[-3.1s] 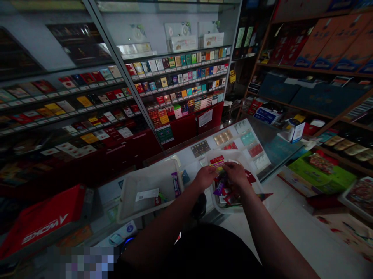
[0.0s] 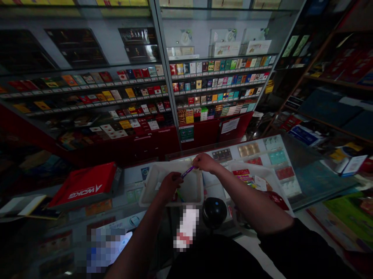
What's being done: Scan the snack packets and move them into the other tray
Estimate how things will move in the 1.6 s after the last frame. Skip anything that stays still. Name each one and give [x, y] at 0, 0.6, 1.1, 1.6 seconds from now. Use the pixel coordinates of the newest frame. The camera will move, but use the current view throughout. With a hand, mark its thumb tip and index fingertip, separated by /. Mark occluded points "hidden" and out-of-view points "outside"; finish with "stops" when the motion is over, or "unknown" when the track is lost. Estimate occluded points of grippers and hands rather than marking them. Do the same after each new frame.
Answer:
purple snack stick packet: [188, 171] [198, 176] [208, 184] [209, 186]
left hand: [182, 179]/[182, 176] [187, 176]/[186, 173] [193, 180]/[193, 176] [194, 181]/[194, 177]
right hand: [194, 165]/[193, 167] [212, 174]/[209, 174] [223, 185]/[221, 185] [224, 187]/[222, 188]

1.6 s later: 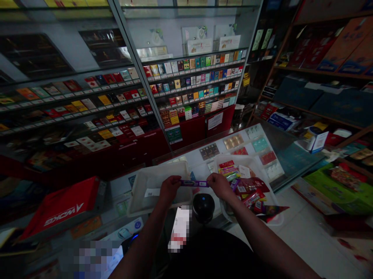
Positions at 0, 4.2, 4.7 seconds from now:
purple snack stick packet: [194, 184] [237, 192] [237, 192]
white snack packet: [153, 192] [168, 177] [192, 176]
left hand: [181, 182]/[181, 178] [157, 181]/[158, 180] [182, 177]/[180, 176]

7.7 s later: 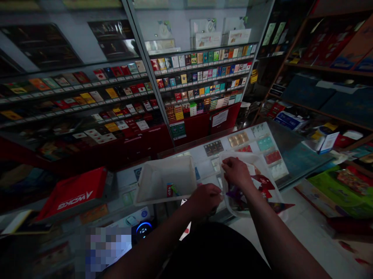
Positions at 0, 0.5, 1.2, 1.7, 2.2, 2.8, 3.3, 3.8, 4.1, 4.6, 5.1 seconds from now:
green snack packet: [174, 190] [174, 190] hidden hidden [176, 177] [196, 173] [210, 178] [212, 179] [216, 176] [243, 171] [234, 171]
left hand: [223, 199]/[223, 196] [172, 182]/[174, 180] [171, 190]/[173, 187] [168, 188]/[172, 185] [169, 179]/[171, 174] [192, 174]/[192, 171] [202, 176]/[203, 175] [205, 176]/[207, 178] [211, 176]/[213, 177] [239, 180]/[240, 177] [222, 177]/[223, 174]
right hand: [224, 165]/[223, 164] [188, 178]/[188, 178] [173, 193]/[174, 190] [180, 192]/[177, 189] [185, 177]/[182, 177] [206, 172]/[204, 172] [218, 177]/[216, 176] [221, 179]/[219, 177] [227, 175]/[226, 173] [253, 170]/[251, 170] [240, 164]/[238, 166]

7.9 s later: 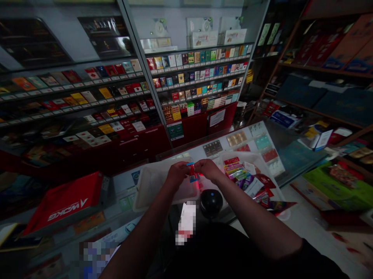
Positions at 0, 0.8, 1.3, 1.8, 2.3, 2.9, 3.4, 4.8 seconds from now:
small red and blue packet: [192, 171] [207, 173] [210, 173] [212, 172] [183, 181] [153, 190] hidden [155, 193]
left hand: [191, 168]/[191, 166] [208, 170]/[207, 168] [210, 170]/[209, 169] [211, 170]/[208, 170] [182, 176]/[180, 176] [150, 186]/[150, 185] unknown
right hand: [195, 170]/[194, 169] [212, 173]/[210, 171] [214, 171]/[213, 172] [220, 172]/[218, 173] [192, 185]/[191, 184] [176, 204]/[173, 201] [184, 212]/[181, 209] [254, 176]/[250, 171]

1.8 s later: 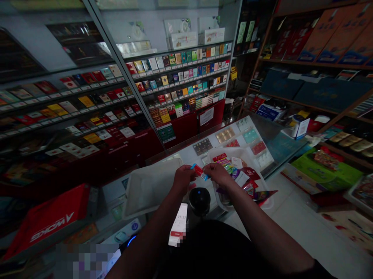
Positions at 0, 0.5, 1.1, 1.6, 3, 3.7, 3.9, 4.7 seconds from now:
green snack packet: [229, 167] [229, 167] [229, 167] [229, 167] [226, 170] [207, 173] [204, 175] [200, 180]
small red and blue packet: [199, 171] [171, 184] [143, 195] hidden [145, 199] stops
left hand: [196, 170]/[194, 170] [167, 179]/[166, 179] [136, 193]/[137, 192] unknown
right hand: [204, 171]/[203, 172] [178, 186]/[176, 186] [161, 208]/[159, 205] [170, 214]/[167, 212] [238, 171]/[235, 166] [218, 174]/[215, 169] [213, 179]/[211, 173] [210, 183]/[208, 177]

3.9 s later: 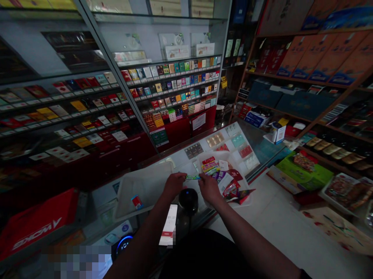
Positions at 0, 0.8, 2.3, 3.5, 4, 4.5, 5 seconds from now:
white snack packet: [225, 182] [225, 182] [225, 182] [221, 187] [215, 180] [199, 175] [193, 180]
green snack packet: [193, 177] [189, 182] [162, 196] [163, 194] [163, 194] hidden hidden
left hand: [184, 178]/[187, 177] [180, 184]/[185, 182] [158, 190]/[160, 187] unknown
right hand: [200, 180]/[198, 175] [198, 184]/[196, 178] [165, 198]/[164, 190] [228, 180]/[225, 174] [228, 176]/[226, 171] [213, 174]/[210, 171] [207, 178]/[204, 176]

